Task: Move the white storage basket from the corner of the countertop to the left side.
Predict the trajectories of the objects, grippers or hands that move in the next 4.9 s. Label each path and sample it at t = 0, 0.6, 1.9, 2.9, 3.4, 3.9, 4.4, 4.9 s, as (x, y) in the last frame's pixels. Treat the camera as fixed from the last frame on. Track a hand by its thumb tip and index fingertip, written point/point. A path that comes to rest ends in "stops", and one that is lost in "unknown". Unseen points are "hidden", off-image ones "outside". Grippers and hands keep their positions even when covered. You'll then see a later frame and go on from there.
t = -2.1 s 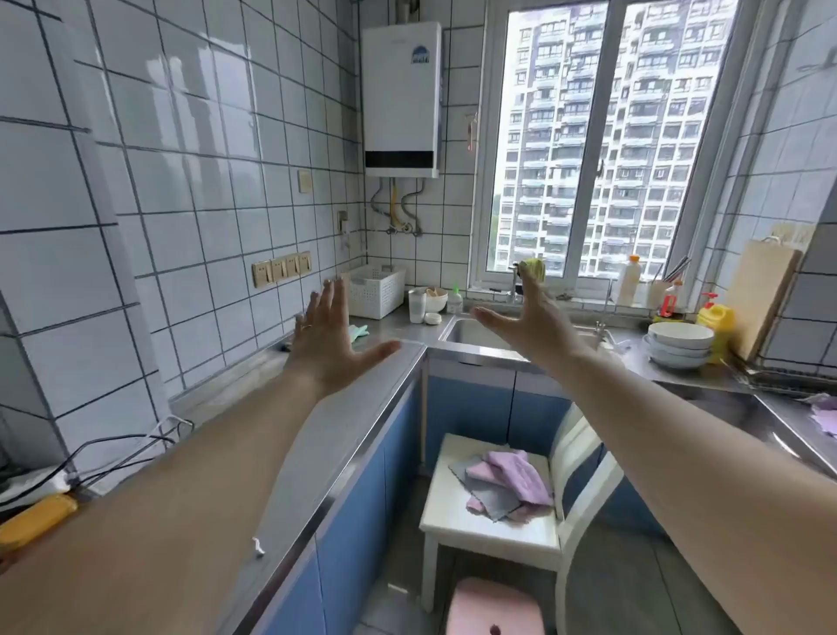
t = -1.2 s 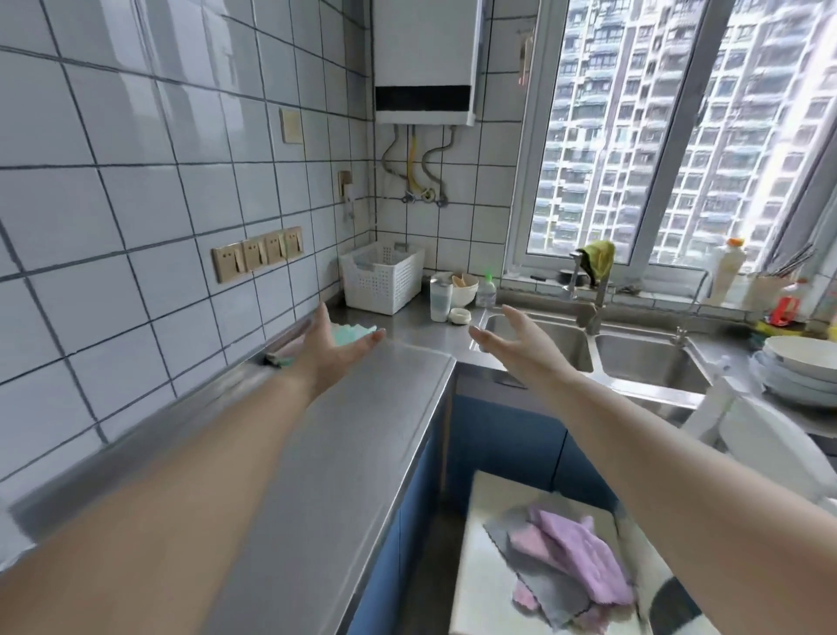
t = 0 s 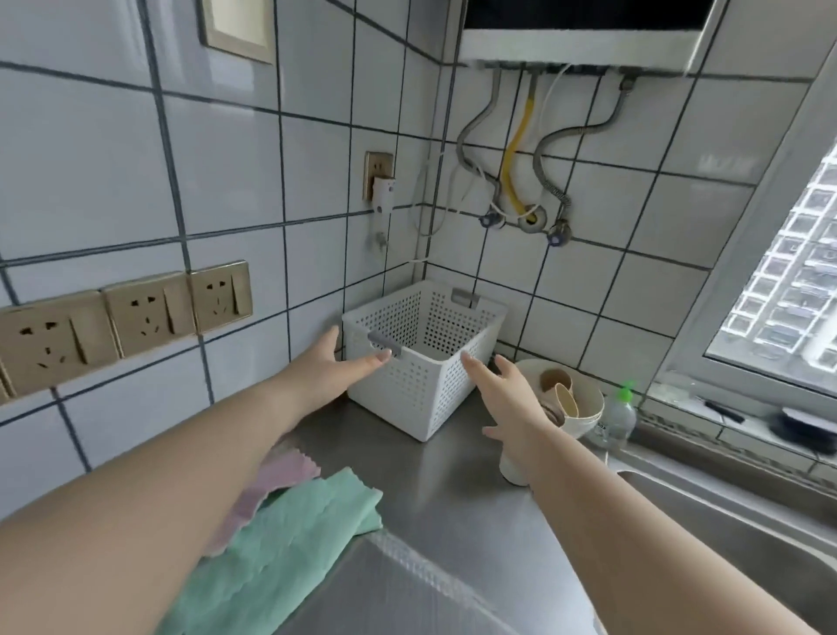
white perforated storage basket: (422, 355) (422, 355) (295, 533) hidden hidden hidden hidden hidden
left hand: (390, 346)/(349, 318) (362, 337)/(332, 322) outside/(134, 611) unknown
right hand: (464, 349)/(499, 351) (432, 357)/(447, 361) outside/(413, 586) unknown

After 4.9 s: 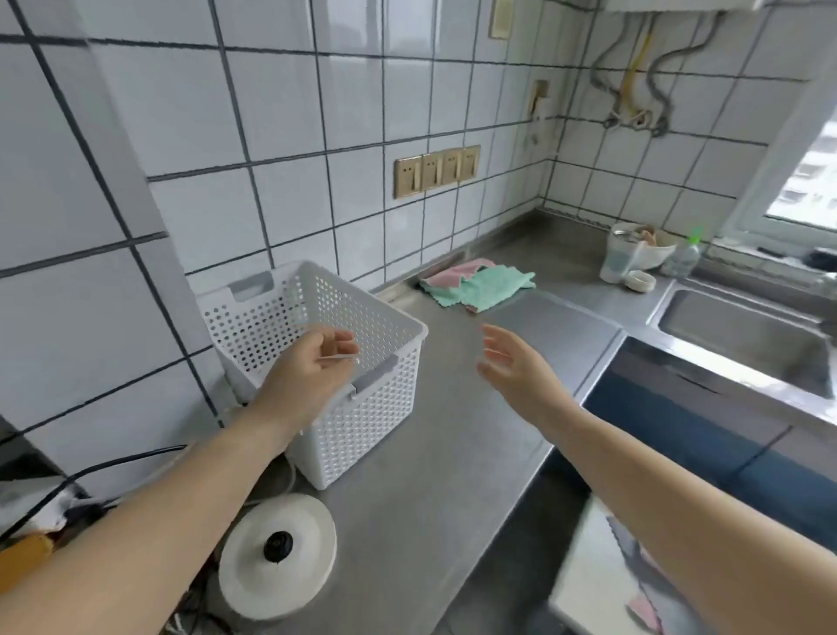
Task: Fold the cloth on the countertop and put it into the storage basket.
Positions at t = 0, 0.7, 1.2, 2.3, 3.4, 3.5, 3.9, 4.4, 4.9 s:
left hand: (354, 359)/(358, 339) outside unknown
right hand: (475, 360)/(481, 323) outside unknown

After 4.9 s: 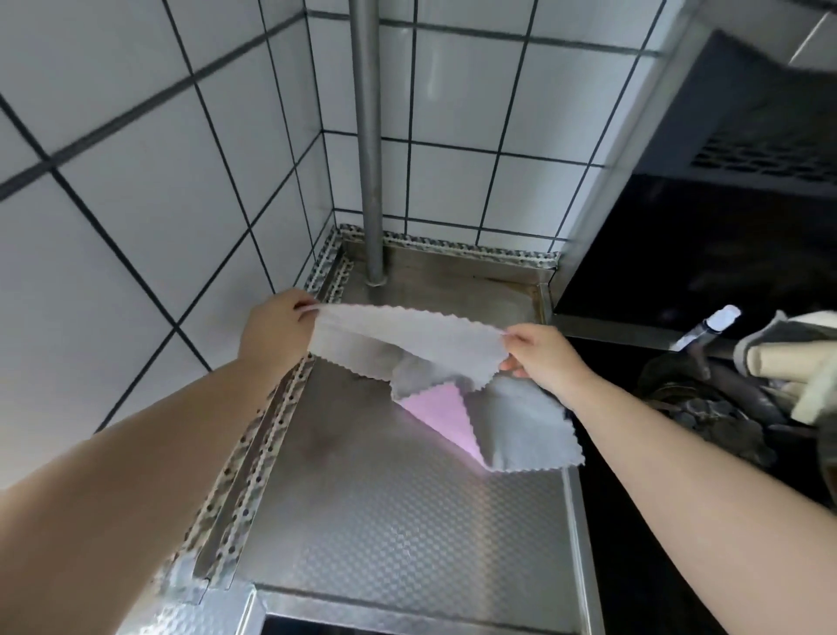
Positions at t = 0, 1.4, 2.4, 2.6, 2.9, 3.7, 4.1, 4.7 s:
pink and grey scalloped cloth: (408, 347) (474, 441) (459, 572) (455, 563) (453, 564) (451, 564) stops
left hand: (309, 304)/(316, 301) (293, 398)/(294, 405) (343, 516)/(336, 527) (342, 504)/(332, 515) (346, 509)/(335, 517) (436, 584)/(431, 538) (415, 583)/(387, 534) (427, 634)/outside
right hand: (504, 335)/(495, 330) (653, 414)/(631, 421) (573, 509)/(565, 517) (558, 495)/(555, 505) (551, 500)/(549, 507) (460, 584)/(457, 538) (496, 575)/(499, 524) (445, 508)/(437, 481)

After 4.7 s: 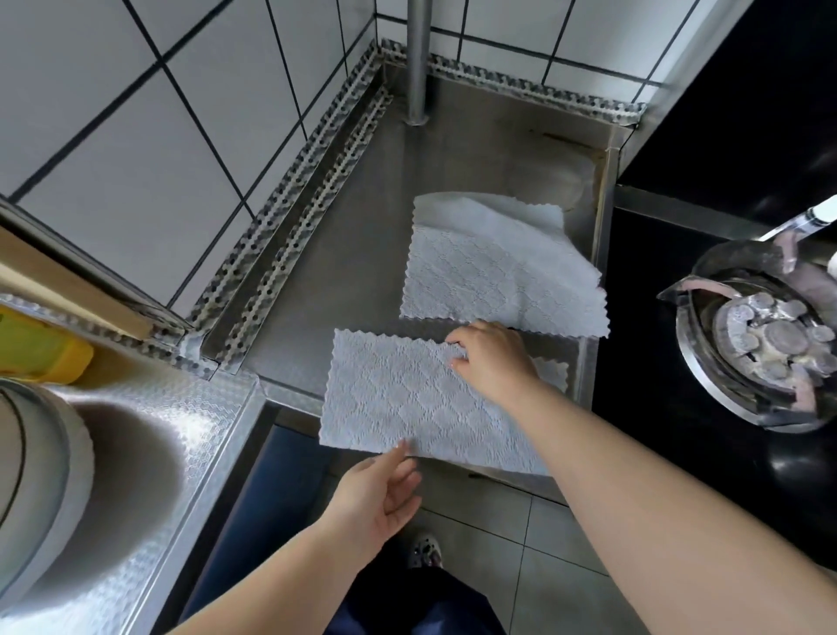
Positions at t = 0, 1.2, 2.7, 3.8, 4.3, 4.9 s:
pink and grey scalloped cloth: (438, 399) (452, 376) (453, 335) (450, 338) (453, 338) (378, 326)
left hand: (409, 444)/(413, 454) (397, 392)/(435, 362) (417, 300)/(404, 327) (443, 339)/(430, 291) (409, 323)/(406, 316) (329, 291)/(325, 273)
right hand: (448, 350)/(445, 327) (510, 407)/(487, 374) (498, 315)/(497, 315) (453, 345)/(467, 309) (504, 336)/(505, 329) (415, 343)/(419, 334)

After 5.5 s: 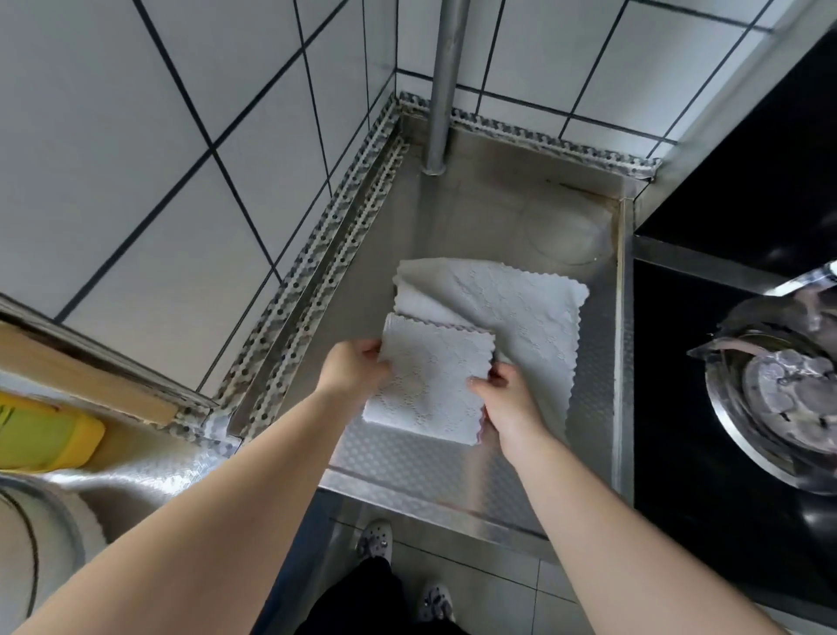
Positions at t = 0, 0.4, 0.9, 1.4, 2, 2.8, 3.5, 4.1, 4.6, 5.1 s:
pink and grey scalloped cloth: (430, 378) (466, 348) (361, 417) (340, 424) (332, 423) stops
grey and pink scalloped cloth: (504, 327) (504, 327) (504, 327) (504, 327) (494, 340) (522, 303) (590, 61) (506, 308) (504, 320) (496, 306)
left hand: (388, 367)/(390, 348) (422, 328)/(419, 324) (320, 385)/(299, 340) (326, 430)/(325, 374) (402, 374)/(415, 357) (455, 274)/(470, 257) outside (403, 301)/(399, 309) (414, 275)/(405, 295) (415, 245)/(412, 257)
right hand: (467, 383)/(465, 374) (499, 349)/(508, 342) (401, 421)/(431, 379) (364, 430)/(396, 387) (489, 419)/(493, 395) (602, 331)/(590, 311) (783, 15)/(757, 9) (617, 350)/(607, 354) (611, 329)/(600, 333) (589, 294)/(581, 301)

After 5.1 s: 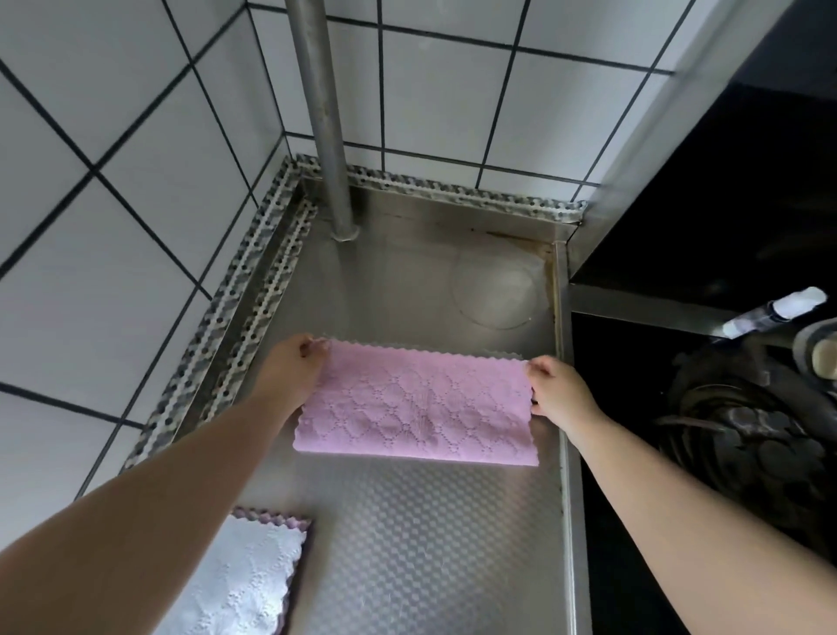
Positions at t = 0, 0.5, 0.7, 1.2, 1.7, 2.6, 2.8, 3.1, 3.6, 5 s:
grey and pink scalloped cloth: (418, 402) (422, 398) (422, 398) (422, 398) (411, 401) (417, 443) (418, 444) (422, 417) (427, 370) (423, 373)
left hand: (321, 338)/(322, 348) (339, 343)/(330, 326) (423, 406)/(419, 348) (374, 390)/(346, 342) (407, 454)/(409, 459) (333, 493)/(363, 495) (347, 492)/(357, 501) (362, 467)/(372, 467) (360, 355)/(381, 341) (372, 371)/(374, 352)
right hand: (524, 365)/(518, 372) (516, 358)/(519, 341) (422, 404)/(425, 365) (479, 408)/(486, 381) (457, 384)/(421, 369) (481, 541)/(469, 534) (469, 520)/(469, 527) (470, 474)/(470, 476) (484, 349)/(486, 350) (464, 384)/(485, 349)

